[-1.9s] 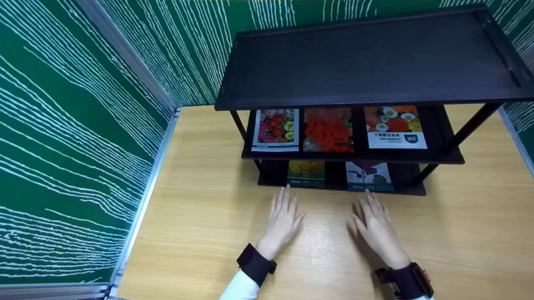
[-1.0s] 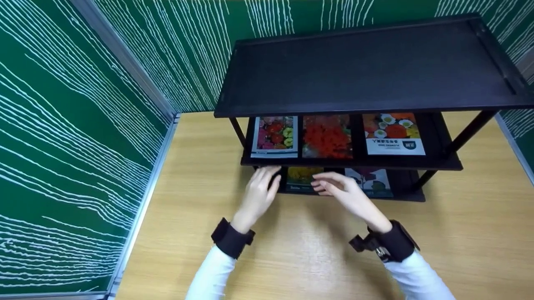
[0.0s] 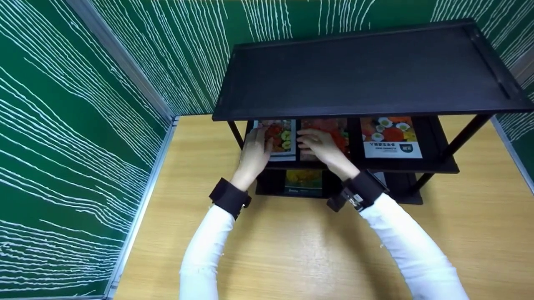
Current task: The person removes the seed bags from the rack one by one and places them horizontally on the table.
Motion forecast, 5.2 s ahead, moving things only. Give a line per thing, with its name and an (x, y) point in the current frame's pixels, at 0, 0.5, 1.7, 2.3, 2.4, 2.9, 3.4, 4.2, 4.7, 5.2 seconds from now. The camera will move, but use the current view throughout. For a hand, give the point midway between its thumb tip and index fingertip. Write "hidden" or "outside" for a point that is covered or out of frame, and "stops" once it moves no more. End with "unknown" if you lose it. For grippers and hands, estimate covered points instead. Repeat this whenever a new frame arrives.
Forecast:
white seed packet with multicolored flowers: (275, 136) (275, 135) (279, 132) (285, 134) (286, 136) (288, 142) (288, 151) (284, 171) (279, 189) (277, 202)
left hand: (280, 131) (278, 125) (275, 125) (276, 132) (277, 133) (277, 139) (276, 148) (271, 168) (266, 187) (264, 200)
right hand: (311, 134) (309, 128) (311, 132) (319, 133) (321, 135) (325, 142) (323, 152) (320, 176) (315, 193) (312, 207)

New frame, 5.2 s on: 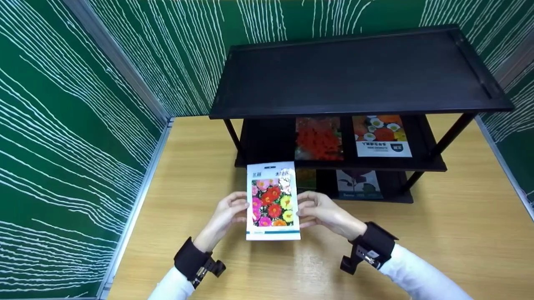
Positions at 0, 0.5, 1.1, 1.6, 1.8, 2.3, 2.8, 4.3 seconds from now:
white seed packet with multicolored flowers: (272, 201) (270, 211) (271, 218) (269, 222) (267, 224) (266, 227) stops
left hand: (260, 199) (259, 208) (261, 213) (260, 218) (259, 220) (259, 223) (258, 224) (278, 203)
right hand: (307, 205) (304, 216) (303, 224) (299, 227) (297, 229) (297, 230) (296, 232) (308, 215)

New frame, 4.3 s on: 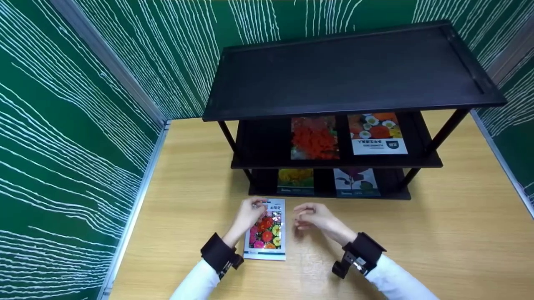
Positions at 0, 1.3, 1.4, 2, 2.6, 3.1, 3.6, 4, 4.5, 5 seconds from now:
dark seed packet with red flowers: (315, 133) (315, 133) (315, 133) (315, 133) (315, 133) (315, 134) (315, 134) (317, 136) (316, 143) (314, 150)
left hand: (277, 203) (292, 164) (292, 160) (299, 141) (301, 131) (304, 128) (301, 130) (304, 132) (303, 136) (301, 144)
right hand: (307, 214) (339, 165) (341, 161) (351, 143) (356, 129) (352, 126) (354, 127) (352, 132) (354, 135) (350, 145)

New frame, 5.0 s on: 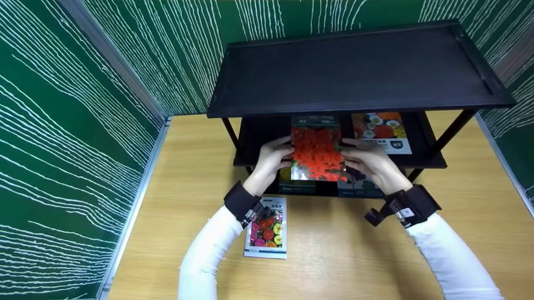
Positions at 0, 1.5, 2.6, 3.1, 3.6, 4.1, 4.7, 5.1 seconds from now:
dark seed packet with red flowers: (317, 148) (316, 180) (314, 206) (311, 211) (308, 213) (306, 214) (302, 218) (300, 221)
left hand: (304, 141) (299, 173) (298, 200) (297, 206) (296, 207) (295, 208) (291, 212) (289, 216)
right hand: (354, 143) (353, 176) (351, 204) (346, 209) (342, 211) (339, 213) (334, 217) (331, 220)

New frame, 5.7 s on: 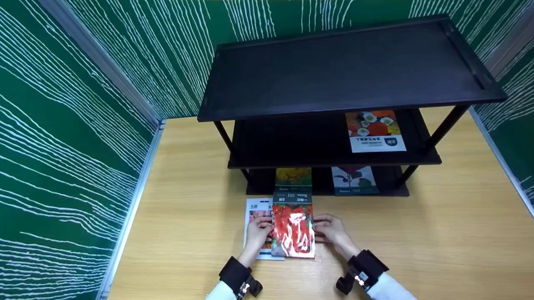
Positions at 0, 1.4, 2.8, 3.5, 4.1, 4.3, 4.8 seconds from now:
left hand: (283, 221) (281, 223) (311, 194) (334, 175) (352, 150) (357, 142) (361, 127)
right hand: (324, 222) (324, 225) (361, 199) (382, 179) (405, 151) (410, 142) (412, 123)

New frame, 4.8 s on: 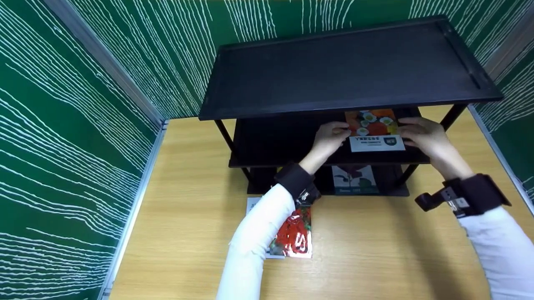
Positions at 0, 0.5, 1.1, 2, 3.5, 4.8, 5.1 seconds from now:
seed packet with orange and white poppies: (373, 127) (373, 125) (371, 127) (366, 128) (363, 141) (354, 176) (349, 185)
left hand: (360, 127) (362, 123) (356, 126) (354, 127) (348, 141) (339, 179) (334, 188)
right hand: (411, 123) (417, 116) (419, 118) (410, 122) (403, 144) (393, 183) (389, 193)

